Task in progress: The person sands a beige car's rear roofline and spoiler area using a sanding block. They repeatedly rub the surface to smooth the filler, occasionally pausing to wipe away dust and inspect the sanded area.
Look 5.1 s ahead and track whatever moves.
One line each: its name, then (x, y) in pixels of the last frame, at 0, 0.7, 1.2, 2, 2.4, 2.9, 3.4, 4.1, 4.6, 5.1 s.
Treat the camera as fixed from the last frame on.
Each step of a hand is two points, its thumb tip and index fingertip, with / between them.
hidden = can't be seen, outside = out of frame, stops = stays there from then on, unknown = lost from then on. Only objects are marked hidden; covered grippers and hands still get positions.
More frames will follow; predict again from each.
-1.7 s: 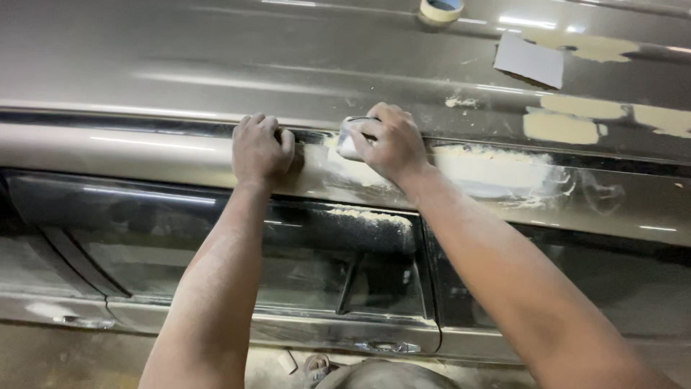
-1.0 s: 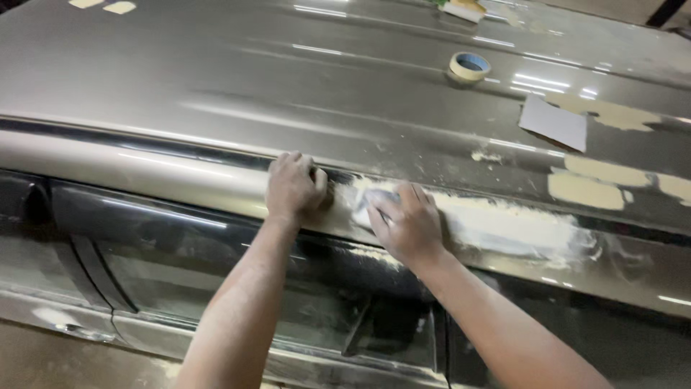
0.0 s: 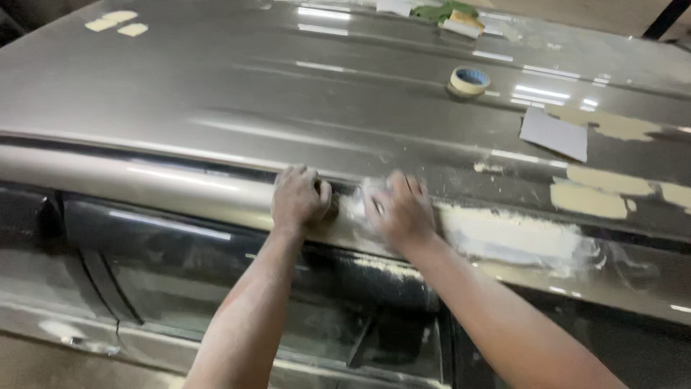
grey sanding block: (376, 202) (382, 220) (401, 214) (400, 189) (406, 214) (409, 214) (398, 204) (403, 206) (413, 211) (432, 219)
white and yellow sandpaper sheet: (365, 210) (370, 229) (388, 223) (388, 198) (392, 222) (396, 223) (387, 213) (391, 216) (400, 220) (419, 228)
right hand: (368, 197)/(372, 195) (373, 220)/(374, 214) (391, 212)/(390, 206) (394, 190)/(399, 187) (397, 218)/(402, 213) (400, 213)/(405, 212) (391, 207)/(394, 204) (395, 206)/(401, 202) (406, 215)/(410, 207) (427, 219)/(430, 212)

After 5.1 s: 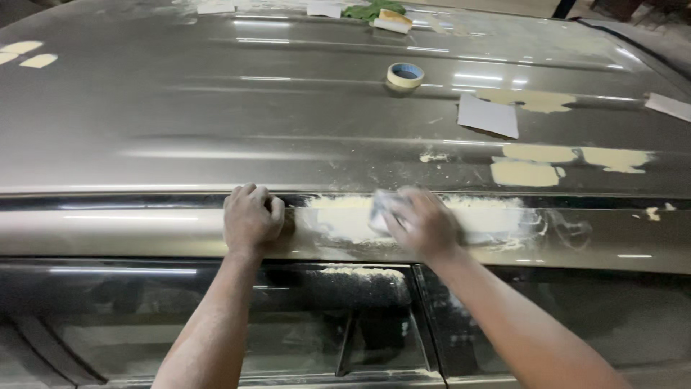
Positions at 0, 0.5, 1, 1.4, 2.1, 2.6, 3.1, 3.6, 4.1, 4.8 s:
grey sanding block: (391, 210) (401, 213) (373, 220) (348, 197) (355, 234) (338, 221) (330, 209) (332, 195) (411, 268) (524, 333)
white and yellow sandpaper sheet: (380, 220) (389, 224) (363, 231) (339, 208) (344, 247) (328, 234) (320, 221) (323, 206) (408, 282) (523, 347)
left hand: (274, 197)/(268, 203) (275, 197)/(270, 201) (277, 197)/(270, 203) (275, 196)/(269, 200) (275, 197)/(269, 203) (274, 195)/(270, 202) (275, 195)/(269, 200) (274, 195)/(267, 200) (325, 231)/(296, 198) (449, 273)/(435, 223)
right hand: (386, 211)/(387, 203) (399, 217)/(398, 208) (368, 222)/(372, 218) (341, 196)/(345, 193) (350, 234)/(348, 228) (331, 225)/(333, 217) (321, 214)/(321, 207) (322, 214)/(334, 198) (413, 269)/(412, 262) (539, 325)/(527, 317)

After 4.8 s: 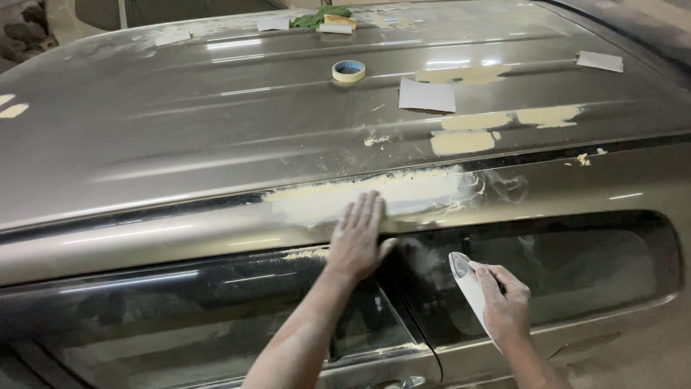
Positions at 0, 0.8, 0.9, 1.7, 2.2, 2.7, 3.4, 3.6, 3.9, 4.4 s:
grey sanding block: (471, 279) (449, 313) (437, 314) (372, 349) (364, 330) (366, 341) (360, 358) (358, 361) (357, 364) (360, 377)
white and yellow sandpaper sheet: (471, 292) (451, 323) (441, 321) (365, 343) (360, 330) (354, 349) (378, 348) (380, 350) (382, 350) (386, 366)
left hand: (398, 237)/(380, 195) (415, 282)/(395, 250) (435, 311)/(415, 279) (345, 328)/(345, 310) (342, 324)/(333, 291) (351, 334)/(346, 309) (364, 341)/(343, 317) (360, 347)/(343, 320) (356, 350)/(342, 322) (361, 363)/(345, 331)
right hand: (481, 269)/(473, 265) (449, 283)/(434, 288) (434, 284)/(418, 291) (373, 341)/(364, 326) (365, 352)/(370, 308) (382, 333)/(380, 316) (382, 346)/(381, 353) (383, 340)/(395, 348) (391, 337)/(397, 341) (385, 356)/(401, 365)

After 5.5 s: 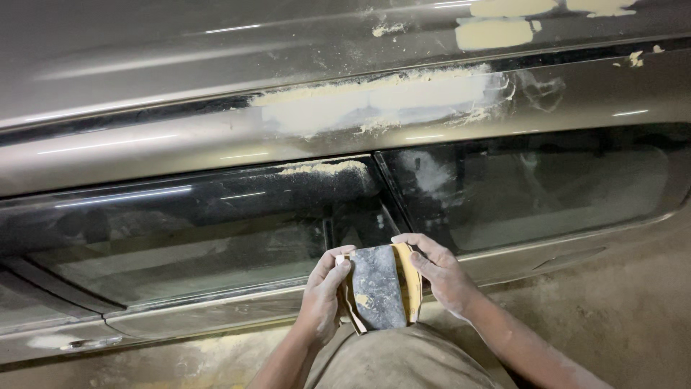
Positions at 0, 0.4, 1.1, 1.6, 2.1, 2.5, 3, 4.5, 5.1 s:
grey sanding block: (377, 287) (377, 285) (368, 286) (360, 283) (349, 254) hidden hidden (268, 115) (292, 97)
white and yellow sandpaper sheet: (406, 283) (407, 281) (387, 275) (376, 282) (386, 281) (374, 268) (361, 261) (215, 116) (239, 90)
left hand: (346, 263)/(354, 253) (352, 256)/(357, 250) (373, 263)/(369, 249) (360, 269)/(384, 248) (341, 243)/(364, 234) (328, 228)/(371, 232) (344, 233)/(360, 220) (285, 143)/(286, 89) (312, 114)/(314, 79)
right hand: (408, 254)/(391, 244) (411, 250)/(393, 241) (400, 289)/(387, 281) (394, 266)/(387, 267) (390, 256)/(386, 251) (372, 238)/(377, 229) (362, 248)/(374, 229) (410, 117)/(449, 83) (411, 46)/(452, 19)

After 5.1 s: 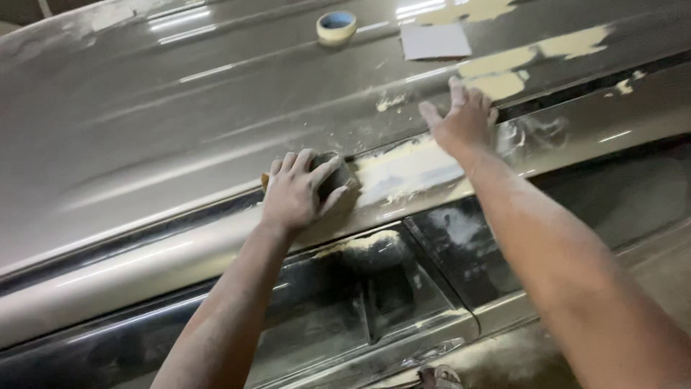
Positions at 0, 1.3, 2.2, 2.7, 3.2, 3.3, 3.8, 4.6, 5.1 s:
grey sanding block: (318, 178) (352, 175) (367, 166) (382, 159) (385, 158) (381, 162) (406, 161) (316, 201) (278, 215)
white and yellow sandpaper sheet: (268, 182) (303, 177) (317, 169) (333, 162) (334, 162) (332, 168) (352, 165) (262, 209) (221, 229)
left hand: (341, 191)/(337, 158) (374, 180)/(368, 153) (394, 180)/(384, 156) (404, 172)/(392, 152) (409, 172)/(396, 155) (411, 175)/(398, 156) (433, 174)/(424, 151) (344, 217)/(333, 184) (308, 232)/(302, 195)
right hand: (420, 110)/(452, 81) (431, 115)/(452, 95) (442, 131)/(448, 131) (441, 131)/(449, 135) (443, 135)/(450, 136) stops

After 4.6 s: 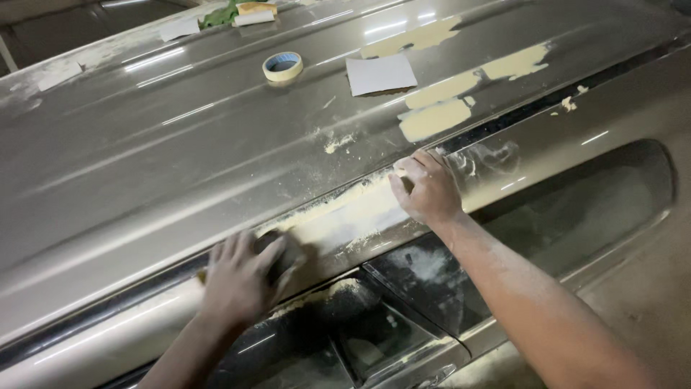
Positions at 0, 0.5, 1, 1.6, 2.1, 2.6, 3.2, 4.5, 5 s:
grey sanding block: (265, 257) (222, 279) (234, 273) (252, 271) (282, 264) (254, 342) outside (318, 260) (292, 238)
white and yellow sandpaper sheet: (203, 276) (155, 306) (171, 298) (189, 288) (222, 281) outside outside (324, 270) (281, 256)
left hand: (295, 271)/(283, 235) (257, 293)/(248, 252) (269, 291)/(261, 243) (282, 286)/(275, 245) (308, 284)/(302, 242) outside outside (313, 266)/(314, 279) (175, 242)/(154, 251)
right hand: (394, 176)/(400, 170) (394, 176)/(399, 172) (395, 178)/(398, 172) (393, 178)/(398, 175) (396, 175)/(399, 170) (307, 286)/(318, 226) (300, 292)/(289, 230) (332, 297)/(315, 234) (300, 265)/(280, 223)

